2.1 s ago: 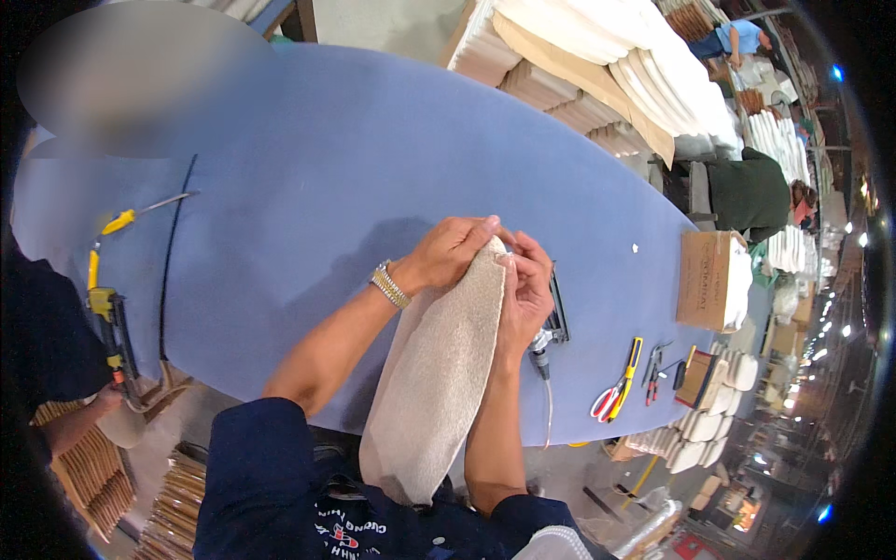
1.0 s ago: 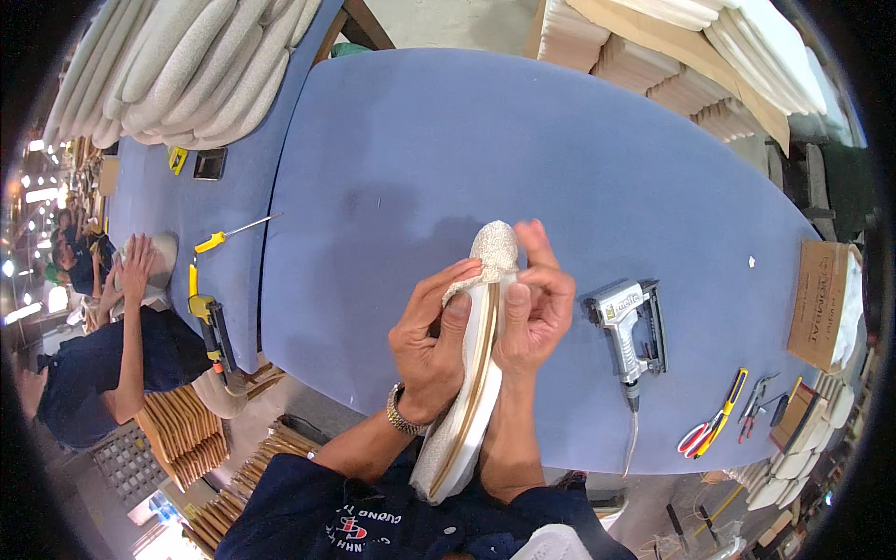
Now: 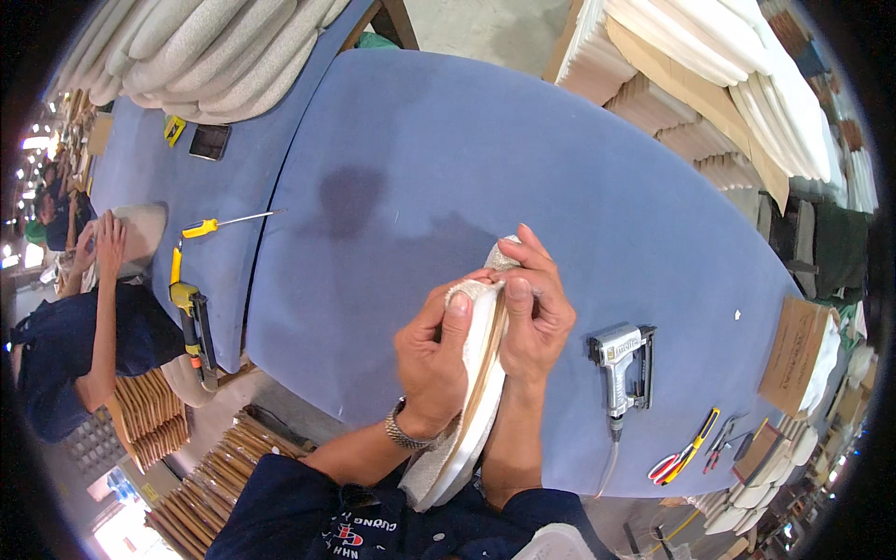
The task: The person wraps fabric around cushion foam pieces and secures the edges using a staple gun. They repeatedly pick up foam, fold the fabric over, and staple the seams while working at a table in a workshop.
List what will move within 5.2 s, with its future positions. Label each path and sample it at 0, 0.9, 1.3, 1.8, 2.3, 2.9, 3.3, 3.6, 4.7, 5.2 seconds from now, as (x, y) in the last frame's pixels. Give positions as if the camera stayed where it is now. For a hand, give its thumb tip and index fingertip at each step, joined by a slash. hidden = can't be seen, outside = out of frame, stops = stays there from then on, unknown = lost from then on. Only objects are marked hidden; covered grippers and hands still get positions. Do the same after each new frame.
beige fabric-covered foam cushion: (470, 375) (495, 393) (498, 392) (508, 404) (522, 402) (513, 404) (517, 393) (515, 395) (496, 374) (422, 349)
silver pneumatic staple gun: (622, 364) (622, 364) (622, 364) (622, 364) (641, 359) (645, 390) (630, 372) (629, 371) (629, 389) (633, 411)
left hand: (462, 296)/(486, 284) (567, 271)/(586, 279) (556, 285)/(581, 281) (588, 320)/(604, 282) (588, 338)/(618, 281) (578, 343)/(616, 271) (615, 277)/(607, 300) (628, 277)/(580, 300) (562, 218)/(544, 226) (384, 370)/(379, 314)
right hand: (507, 280)/(497, 273) (579, 345)/(549, 334) (583, 354)/(550, 371) (589, 366)/(593, 362) (623, 377)/(657, 328) (629, 419)/(630, 333) (623, 416)/(610, 315) (619, 410)/(610, 313) (610, 397)/(631, 340) (586, 424)/(607, 407)

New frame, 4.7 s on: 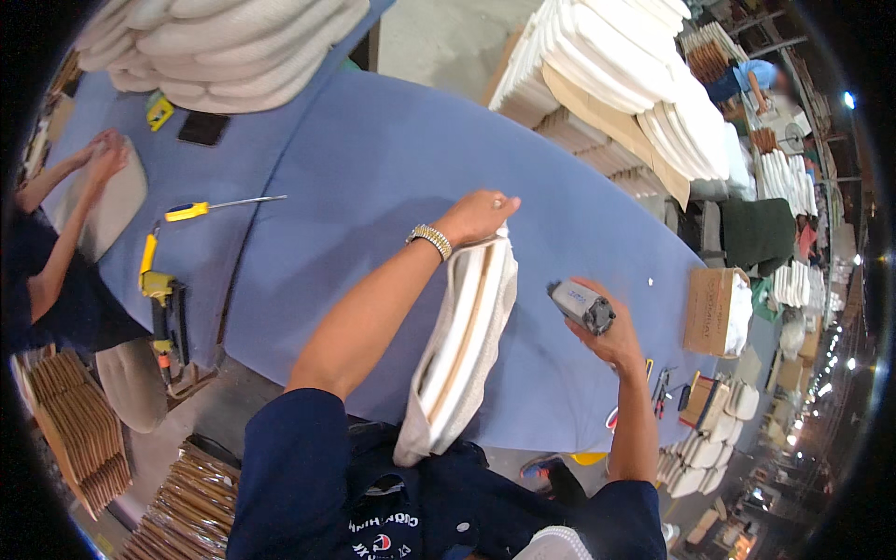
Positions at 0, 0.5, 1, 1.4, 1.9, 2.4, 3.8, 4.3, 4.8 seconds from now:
beige fabric-covered foam cushion: (462, 343) (438, 362) (520, 426) (481, 421) (425, 404) (338, 375) (390, 347) stops
silver pneumatic staple gun: (582, 307) (585, 354) stops
left hand: (516, 200)/(498, 212) (461, 252)/(438, 232) (525, 434)/(490, 386) (481, 404)/(448, 350) (430, 407)/(378, 343) (317, 486)/(256, 434) unknown
right hand: (568, 325)/(574, 280) (545, 377)/(559, 359) (589, 262)/(541, 246) (553, 234)/(484, 246) (492, 223)/(435, 201) (434, 249)/(408, 264) (553, 340)/(557, 333) (552, 338)/(557, 329) (578, 335)/(582, 333)

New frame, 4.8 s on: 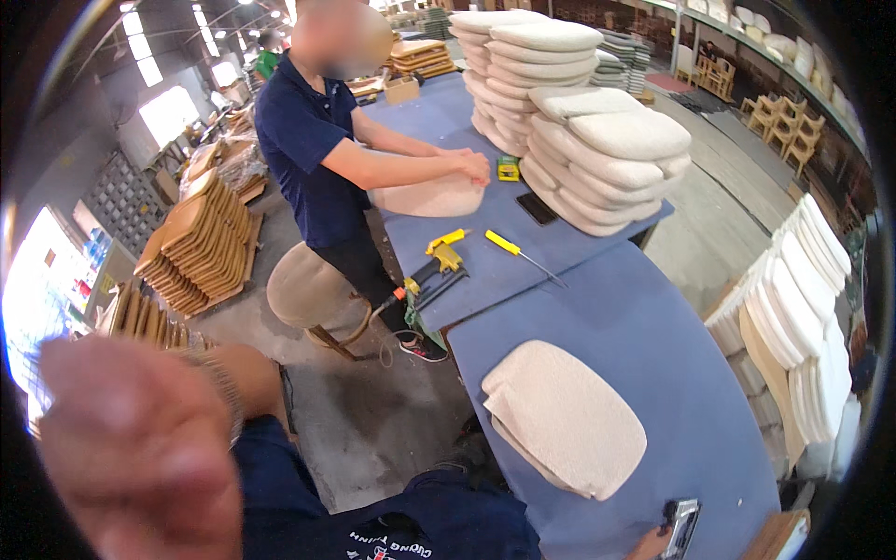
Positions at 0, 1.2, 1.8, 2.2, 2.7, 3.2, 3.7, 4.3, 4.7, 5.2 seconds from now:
right hand: (661, 526)/(663, 529) (666, 459)/(661, 455) (669, 461)/(670, 455) (666, 462)/(665, 458) (656, 479)/(654, 477) (657, 483)/(654, 482) (663, 465)/(662, 462) (663, 451)/(666, 445) (666, 452)/(669, 446) (673, 453)/(676, 447)

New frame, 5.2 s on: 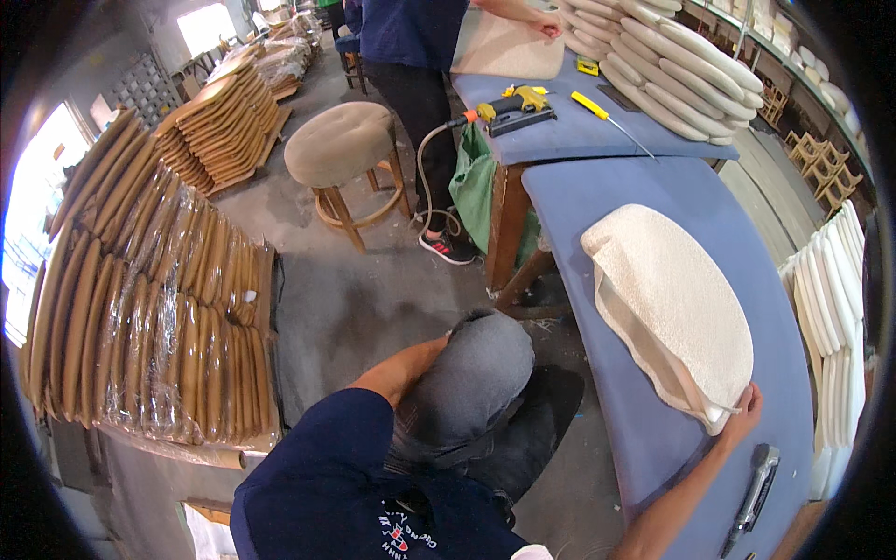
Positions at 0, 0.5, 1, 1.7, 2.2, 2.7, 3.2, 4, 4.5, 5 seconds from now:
left hand: (459, 356)/(458, 354) (468, 356)/(467, 354) (467, 357)/(466, 355) (481, 353)/(479, 352) (478, 351)/(476, 350) (478, 349)/(475, 348) (478, 348)/(476, 347) (522, 250)/(550, 275) (662, 213)/(727, 237) (712, 179)/(724, 208)

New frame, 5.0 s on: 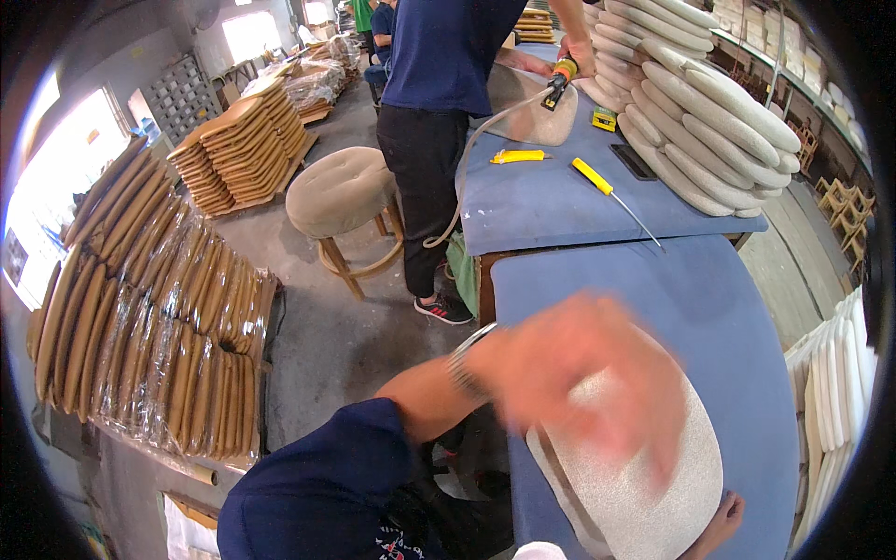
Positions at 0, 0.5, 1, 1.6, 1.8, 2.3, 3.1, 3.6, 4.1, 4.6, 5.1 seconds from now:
left hand: (651, 426)/(674, 439) (675, 311)/(677, 317) (669, 314)/(673, 318) (649, 308)/(651, 307) (596, 325)/(606, 316) (582, 354)/(596, 337) (581, 349)/(592, 342) (561, 334)/(579, 336) (529, 348)/(545, 355) (510, 408)/(526, 389) (526, 439)/(565, 406)
right hand: (733, 498)/(725, 504) (729, 506)/(719, 513) (725, 513)/(716, 517) (725, 492)/(721, 494) (725, 488)/(721, 490) (725, 503)/(721, 502) (708, 533)/(706, 529) (704, 539)/(687, 547) (709, 537)/(702, 537) outside/(725, 558) (546, 479)/(553, 460)

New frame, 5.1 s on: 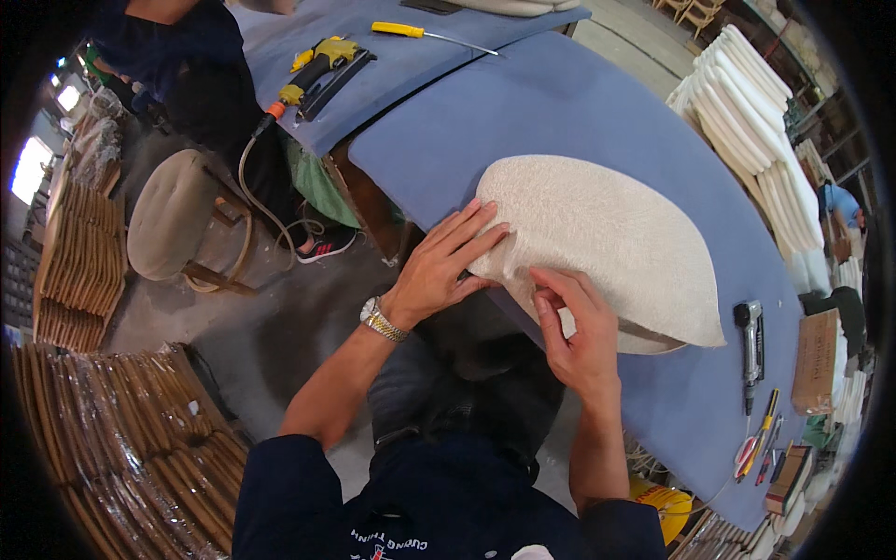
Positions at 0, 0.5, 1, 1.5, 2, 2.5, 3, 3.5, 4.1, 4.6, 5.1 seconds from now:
beige fabric-covered foam cushion: (599, 252) (664, 217) (655, 189) (659, 224) (656, 246) (655, 238) (657, 228) (661, 200) (661, 194) (667, 185) (642, 140)
left hand: (492, 284)/(505, 225) (568, 246)/(550, 173) (519, 218)/(527, 166) (522, 258)/(546, 205) (529, 282)/(557, 234) (529, 274)/(556, 225) (532, 259)/(555, 212) (524, 221)/(555, 178) (533, 221)/(544, 173) (537, 212)/(555, 168) (544, 165)/(551, 128)
right hand: (545, 298)/(539, 276) (607, 252)/(625, 234) (566, 244)/(582, 236) (597, 262)/(604, 253) (582, 275)/(594, 265) (582, 281)/(598, 274) (568, 257)/(582, 261) (554, 212)/(574, 202) (551, 216)/(559, 180) (557, 202)/(565, 184) (562, 157)/(565, 141)

